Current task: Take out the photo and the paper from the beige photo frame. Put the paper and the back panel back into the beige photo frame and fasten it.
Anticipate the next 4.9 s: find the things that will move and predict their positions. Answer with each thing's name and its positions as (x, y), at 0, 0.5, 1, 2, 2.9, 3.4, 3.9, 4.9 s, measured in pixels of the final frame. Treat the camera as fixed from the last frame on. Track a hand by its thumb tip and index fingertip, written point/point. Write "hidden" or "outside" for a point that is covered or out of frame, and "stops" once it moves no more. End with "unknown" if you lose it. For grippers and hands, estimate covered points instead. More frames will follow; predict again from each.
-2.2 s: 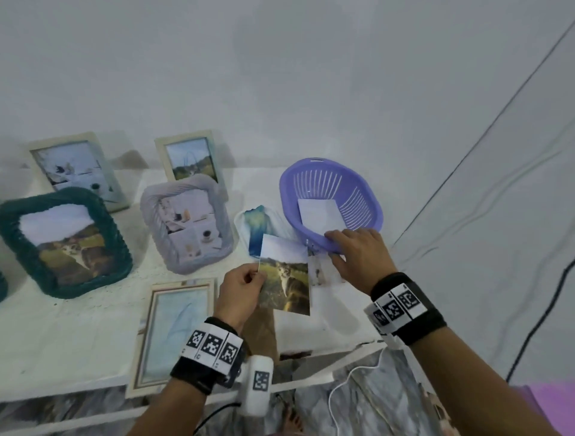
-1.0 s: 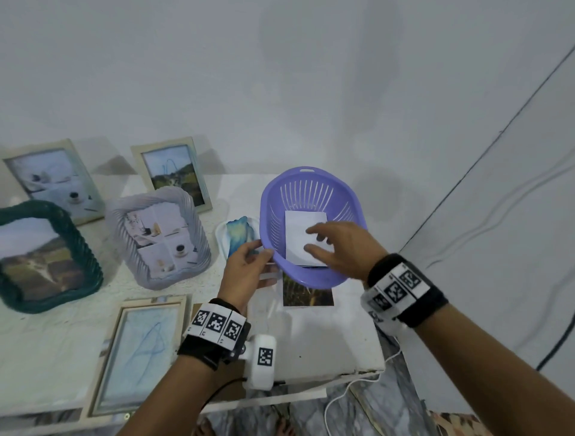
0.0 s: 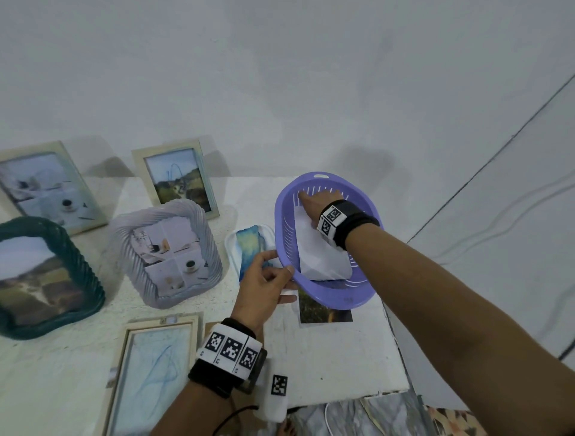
purple plastic basket: (328, 241) (311, 255) stops
white paper sheet: (320, 247) (302, 218) (170, 341) (144, 390) (146, 390) hidden hidden hidden
brown back panel with stand: (214, 333) (214, 333) (214, 333) (214, 333) (146, 434) outside outside outside
left hand: (290, 265)/(283, 252) (249, 253)/(250, 237) (137, 333)/(143, 323) (96, 394)/(115, 363) (95, 393)/(113, 365) (98, 391)/(115, 363) (98, 391)/(115, 363) (98, 394)/(111, 372)
right hand: (312, 219)/(304, 192) (313, 185)/(296, 160) (204, 329)/(210, 302) (160, 388)/(169, 369) (212, 383)/(241, 361) (138, 402)/(167, 384) (193, 387)/(185, 371) (181, 379)/(193, 372)

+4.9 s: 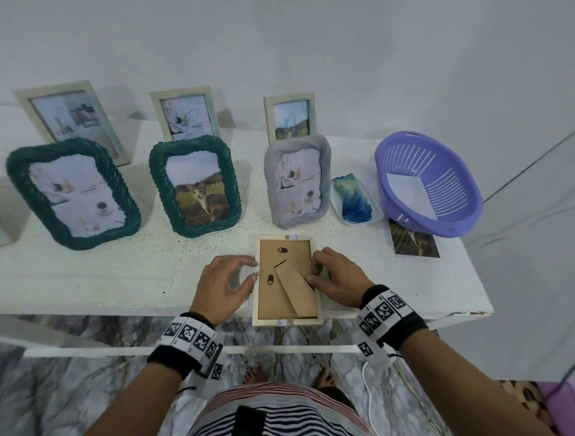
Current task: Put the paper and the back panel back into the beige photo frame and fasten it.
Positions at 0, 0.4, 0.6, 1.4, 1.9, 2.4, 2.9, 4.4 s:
beige photo frame: (287, 280) (287, 279) (286, 279) (287, 279) (287, 278) (282, 278) (283, 279) (311, 258)
left hand: (255, 276)/(257, 265) (255, 274)/(264, 267) (253, 273)/(265, 270) (254, 272)/(263, 261) (254, 272)/(263, 261) (253, 273)/(262, 262) (254, 274)/(263, 262) (279, 235)/(278, 216)
right hand: (308, 279)/(317, 274) (308, 278)/(316, 274) (307, 278)/(316, 274) (297, 254)/(294, 234) (302, 254)/(291, 234) (276, 325)/(284, 262) (281, 304)/(285, 263) (349, 207)/(349, 194)

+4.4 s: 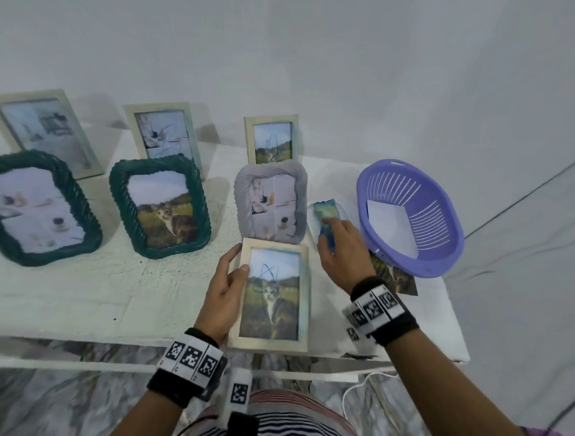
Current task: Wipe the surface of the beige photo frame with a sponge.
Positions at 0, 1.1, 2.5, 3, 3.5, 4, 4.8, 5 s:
beige photo frame: (271, 295) (260, 297) (258, 301) (253, 291) (254, 286) (250, 286) (257, 291) (250, 286)
blue-green sponge: (327, 219) (287, 263) (249, 293) (260, 299) (263, 296) (258, 303) (259, 278) (260, 304)
left hand: (244, 264)/(244, 243) (232, 265)/(232, 237) (231, 264)/(234, 236) (224, 258)/(223, 231) (228, 250)/(227, 224) (223, 251)/(224, 225) (232, 254)/(234, 227) (227, 248)/(227, 221)
right hand: (322, 238)/(323, 224) (288, 276)/(281, 252) (262, 317)/(242, 296) (270, 327)/(254, 307) (275, 321)/(259, 304) (269, 329)/(253, 311) (265, 306)/(249, 285) (273, 326)/(253, 310)

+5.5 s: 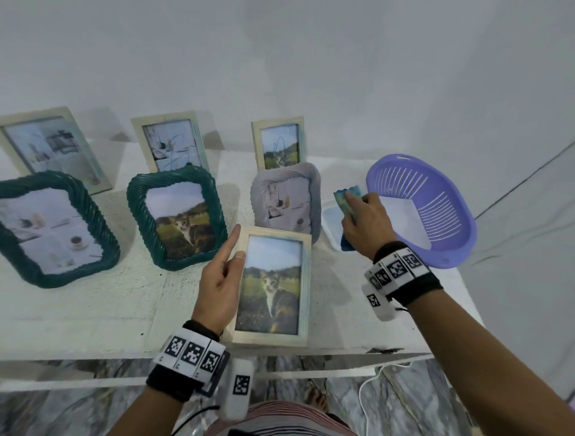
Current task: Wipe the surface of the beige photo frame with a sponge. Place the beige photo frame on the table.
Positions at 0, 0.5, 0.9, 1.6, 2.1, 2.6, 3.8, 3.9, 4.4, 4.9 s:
beige photo frame: (271, 286) (268, 281) (276, 279) (274, 281) (306, 287) (210, 258) outside outside outside outside
blue-green sponge: (348, 205) (337, 216) (343, 223) stops
left hand: (240, 253)/(238, 225) (233, 251)/(235, 229) (250, 249)/(244, 235) (286, 276)/(290, 261) (250, 249)/(285, 259) (102, 198)/(174, 208) outside outside outside outside
right hand: (348, 215)/(348, 195) (342, 231)/(338, 215) (311, 266)/(296, 273) (308, 292)/(307, 280) (354, 262)/(318, 300) (247, 219)/(229, 231) outside outside outside outside

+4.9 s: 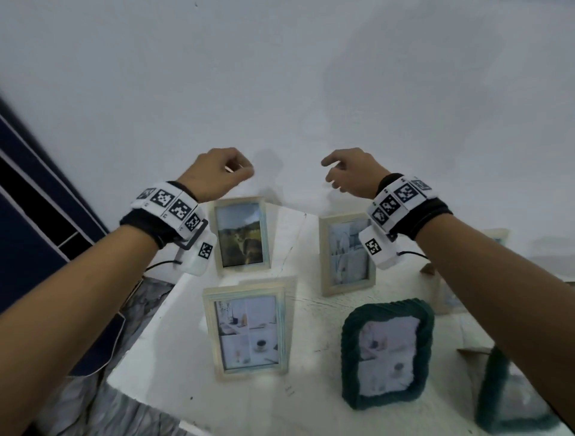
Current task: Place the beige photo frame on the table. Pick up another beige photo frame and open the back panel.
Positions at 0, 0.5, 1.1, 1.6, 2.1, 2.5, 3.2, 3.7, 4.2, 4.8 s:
beige photo frame: (349, 253) (351, 253) (466, 218) outside outside outside outside outside outside outside
left hand: (252, 169)/(250, 172) (324, 227)/(317, 232) (440, 139)/(418, 162) outside outside outside outside outside outside outside
right hand: (331, 171)/(322, 165) (377, 215)/(370, 211) (518, 167)/(494, 175) outside outside outside outside outside outside outside

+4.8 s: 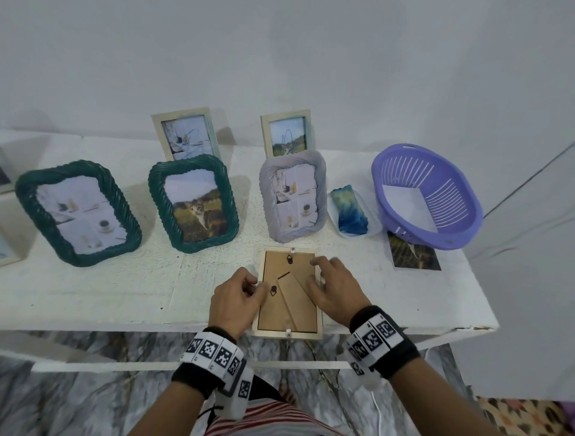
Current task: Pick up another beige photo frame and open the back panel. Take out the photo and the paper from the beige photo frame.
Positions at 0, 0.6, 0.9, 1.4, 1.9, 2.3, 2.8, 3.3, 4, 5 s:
beige photo frame: (289, 293) (290, 294) (289, 294) (288, 292) (288, 294) (287, 294) (288, 294) (289, 294) (286, 294) (286, 325)
brown back panel with stand: (289, 292) (289, 292) (289, 292) (286, 292) (286, 294) (286, 294) (335, 288) (344, 301) (353, 296) (353, 296)
white paper sheet: hidden hidden hidden hidden hidden hidden (288, 293) (288, 293) (283, 292) (288, 267)
left hand: (265, 284)/(254, 286) (266, 287)/(256, 284) (266, 287)/(256, 283) (265, 284)/(257, 282) (265, 285)/(257, 281) (262, 284)/(256, 281) (261, 285)/(256, 281) (260, 286)/(255, 282) (260, 286)/(256, 282) (264, 271)/(265, 259)
right hand: (309, 277)/(311, 261) (298, 249)/(301, 251) (301, 248)/(302, 245) (286, 340)/(300, 332) (289, 339)/(289, 331) (285, 313)/(305, 297) (336, 299)/(352, 282) (326, 306)/(345, 279) (263, 327)/(286, 260) (299, 280)/(306, 240)

